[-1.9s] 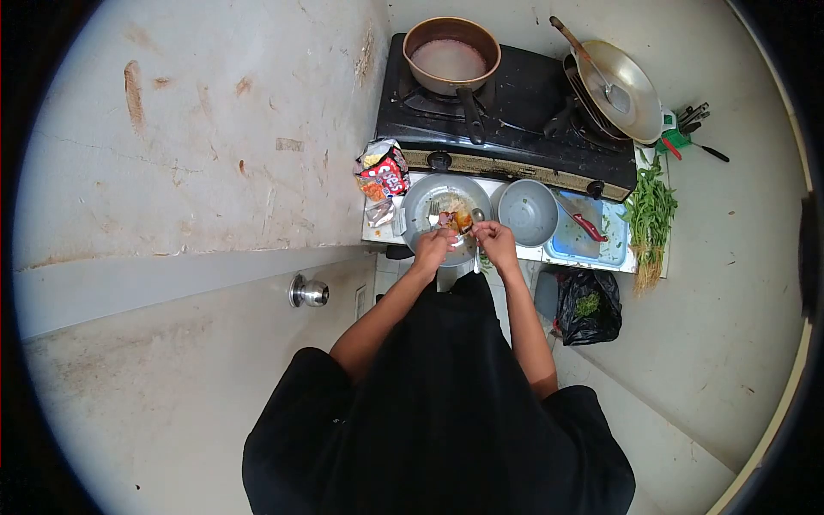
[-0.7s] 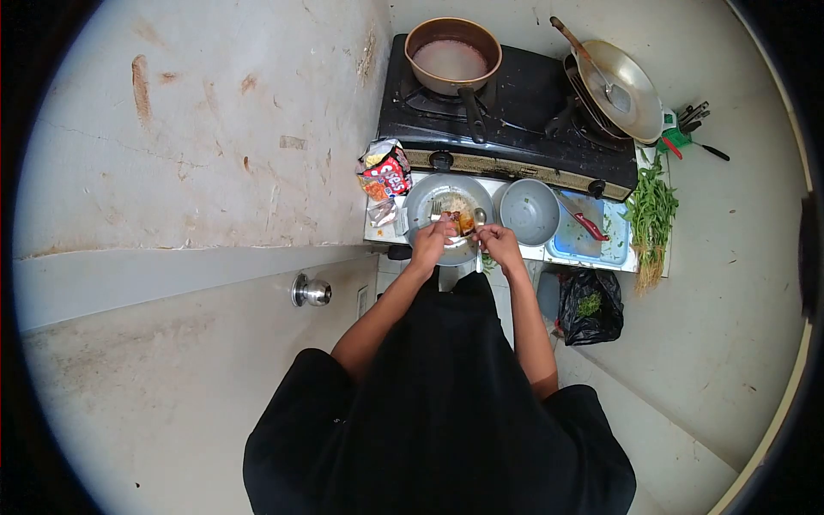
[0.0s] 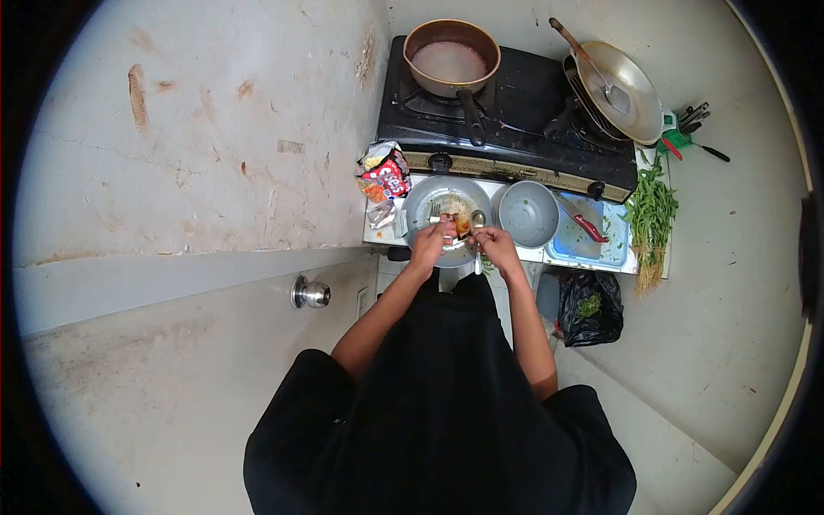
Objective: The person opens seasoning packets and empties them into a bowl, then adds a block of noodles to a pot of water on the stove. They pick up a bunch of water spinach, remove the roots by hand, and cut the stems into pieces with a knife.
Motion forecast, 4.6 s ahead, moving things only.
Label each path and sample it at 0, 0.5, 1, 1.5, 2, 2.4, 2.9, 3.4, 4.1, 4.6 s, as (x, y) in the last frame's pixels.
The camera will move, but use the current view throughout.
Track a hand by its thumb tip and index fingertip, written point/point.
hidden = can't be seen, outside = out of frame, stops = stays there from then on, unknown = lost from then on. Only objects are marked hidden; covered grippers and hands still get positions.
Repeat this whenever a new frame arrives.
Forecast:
orange seasoning oil sachet: (462, 227) (465, 227) (464, 228) (462, 223) (456, 217) (432, 208) (386, 214) stops
left hand: (444, 213)/(455, 224) (451, 227)/(451, 224) (454, 232)/(458, 227) (441, 223)/(443, 220) (450, 215)/(448, 216) (425, 211)/(424, 210) (383, 221)/(382, 211) (389, 234)/(380, 224) (411, 222)/(402, 223) (408, 216)/(405, 216)
right hand: (476, 231)/(471, 231) (479, 230)/(477, 232) (477, 231)/(473, 232) (478, 226)/(477, 227) (461, 241)/(461, 228) (459, 236)/(470, 220) (459, 236)/(463, 222) (459, 239)/(462, 228) (444, 238)/(444, 226) (453, 236)/(454, 223)

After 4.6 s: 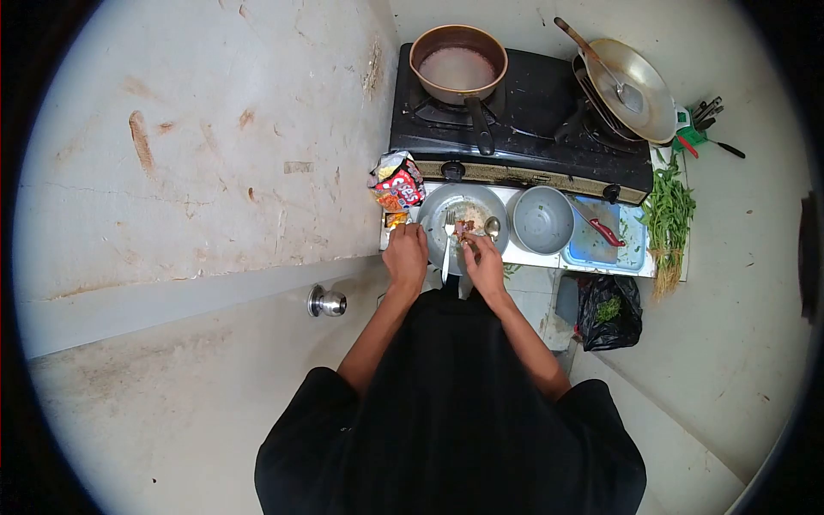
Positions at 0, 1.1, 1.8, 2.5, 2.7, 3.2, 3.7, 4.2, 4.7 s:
white and silver seasoning sachet: (465, 228) (487, 227) (485, 227) (477, 220) stops
left hand: (421, 226)/(418, 226) (462, 203)/(467, 213) (485, 212)/(488, 210) (467, 207)/(469, 204) (467, 207)/(469, 204) (465, 205)/(468, 202) (464, 207)/(468, 203) (464, 212)/(465, 207) (460, 214)/(462, 209)
right hand: (467, 244)/(468, 231) (496, 227)/(495, 228) (493, 225)/(496, 223) (494, 218)/(494, 215) (494, 218)/(493, 214) (493, 218)/(492, 216) (487, 220)/(489, 216) stops

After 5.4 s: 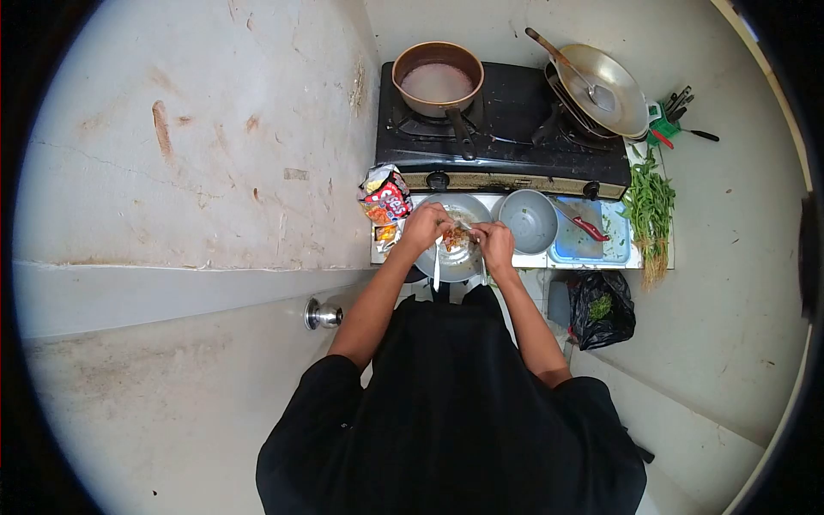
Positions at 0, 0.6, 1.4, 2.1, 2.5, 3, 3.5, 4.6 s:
white and silver seasoning sachet: (462, 223) (462, 222) (463, 224) (467, 224) (467, 225) (465, 227) (417, 233) (385, 229)
left hand: (449, 224)/(451, 220) (451, 219)/(451, 214) (455, 225)/(454, 222) (454, 225)/(455, 223) (454, 221)/(451, 218) (450, 223)/(449, 218) (426, 230)/(423, 222) (404, 252)/(391, 229)
right hand: (474, 228)/(475, 222) (480, 224)/(481, 224) (479, 224)/(480, 223) (482, 225)/(482, 224) (479, 226)/(483, 225) (481, 223)/(483, 222) (478, 225)/(483, 212) (497, 224)/(495, 215)

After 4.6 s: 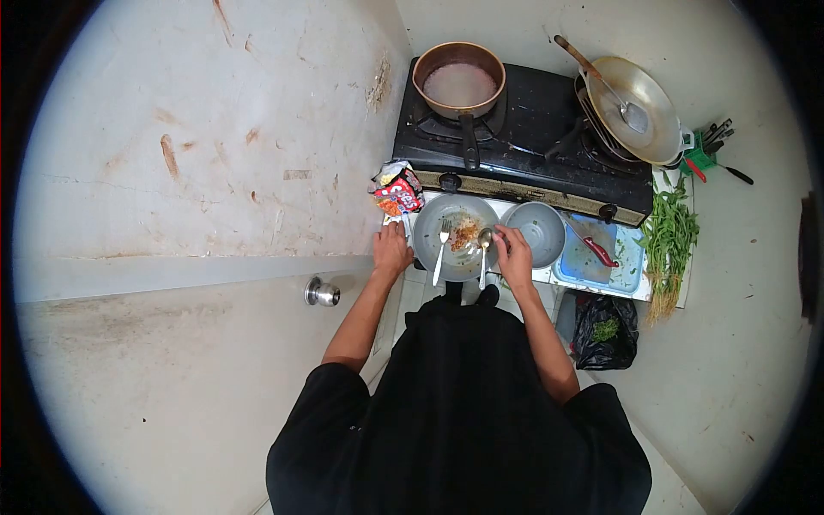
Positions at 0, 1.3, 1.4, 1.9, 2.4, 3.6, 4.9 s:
white and silver seasoning sachet: (394, 221) (398, 228) (409, 224) (562, 292) (596, 330) hidden hidden
left hand: (409, 245)/(400, 222) (396, 229)/(394, 227) (405, 228)/(406, 223) (553, 290)/(559, 285) (598, 329)/(598, 325) (591, 321)/(586, 326) (390, 174)/(389, 176)
right hand: (497, 234)/(497, 225) (499, 240)/(500, 231) (499, 242)/(500, 232) (564, 301)/(571, 293) (601, 364)/(606, 360) (603, 332)/(607, 328) (491, 258)/(493, 246)

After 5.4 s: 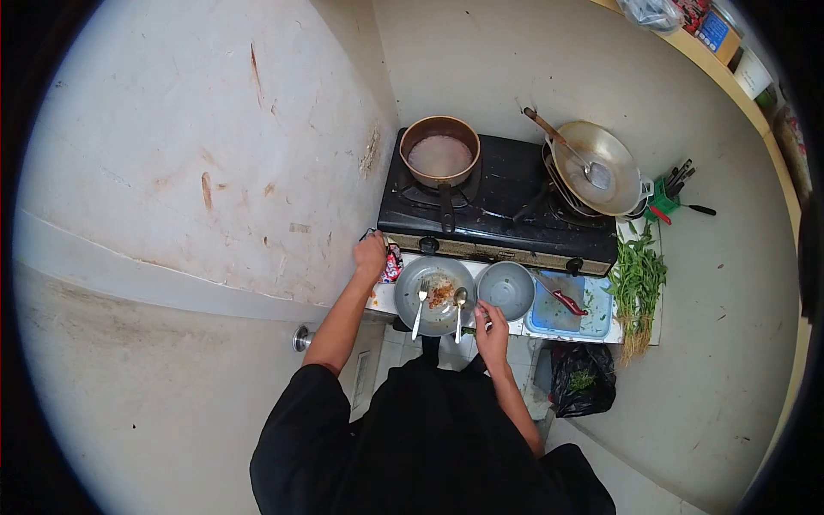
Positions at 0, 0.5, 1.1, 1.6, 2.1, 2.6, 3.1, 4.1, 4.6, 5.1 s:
red instant noodle packet: (388, 260) (385, 257) (389, 260) (390, 269) (390, 270) (424, 280) (463, 280) (482, 280) (463, 280) (454, 280)
yellow block of dried noodles: hidden hidden (388, 259) (390, 267) (394, 276) (420, 276) (450, 285) (418, 274) (415, 288) (412, 287)
left hand: (377, 239)/(375, 234) (375, 250)/(372, 247) (383, 266)/(375, 254) (384, 274)/(383, 261) (383, 279)/(384, 263) (414, 286)/(411, 266) (444, 295)/(439, 274) (416, 279)/(399, 276) (416, 288)/(401, 288) (413, 285)/(398, 285)
right hand: (479, 309)/(480, 300) (471, 305)/(472, 296) (411, 277)/(415, 266) (407, 247)/(385, 262) (407, 250)/(381, 260) (453, 255)/(416, 253) (485, 257)/(459, 256) (512, 268)/(491, 255) (475, 273)/(499, 261) (447, 287)/(482, 265)

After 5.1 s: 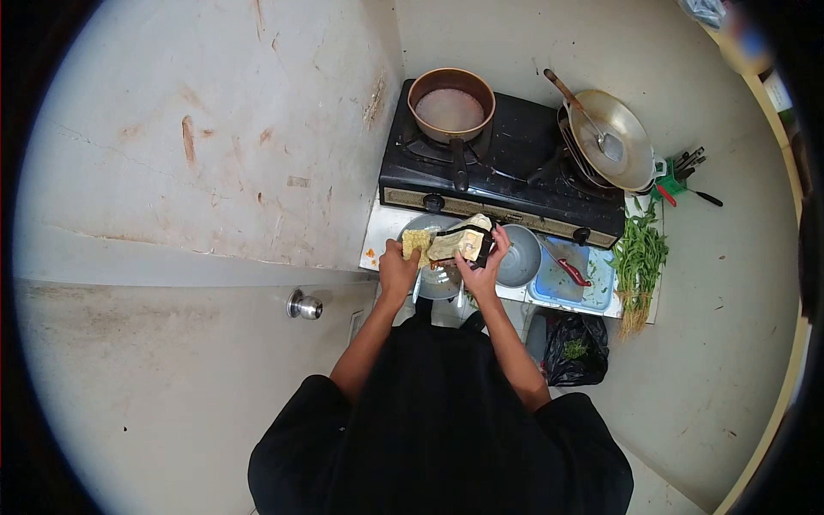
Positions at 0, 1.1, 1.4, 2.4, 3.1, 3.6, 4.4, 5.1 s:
red instant noodle packet: (463, 242) (500, 253) (506, 261) (505, 254) (505, 249) (505, 249) (511, 250) (500, 257)
yellow block of dried noodles: (416, 247) (426, 243) (427, 244) (414, 207) (459, 93) (460, 90) (457, 113) (457, 113)
left hand: (417, 245)/(401, 245) (425, 240)/(408, 244) (426, 240)/(408, 246) (402, 198)/(392, 201) (442, 79)/(430, 75) (450, 76)/(438, 75) (443, 68)/(438, 69) (477, 266)/(468, 251)
right hand: (456, 249)/(495, 228) (535, 243)/(501, 241) (541, 238)/(505, 240) (525, 233)/(541, 240) (486, 105)/(485, 102) (490, 96)/(491, 91) (522, 234)/(527, 212) (512, 268)/(515, 240)

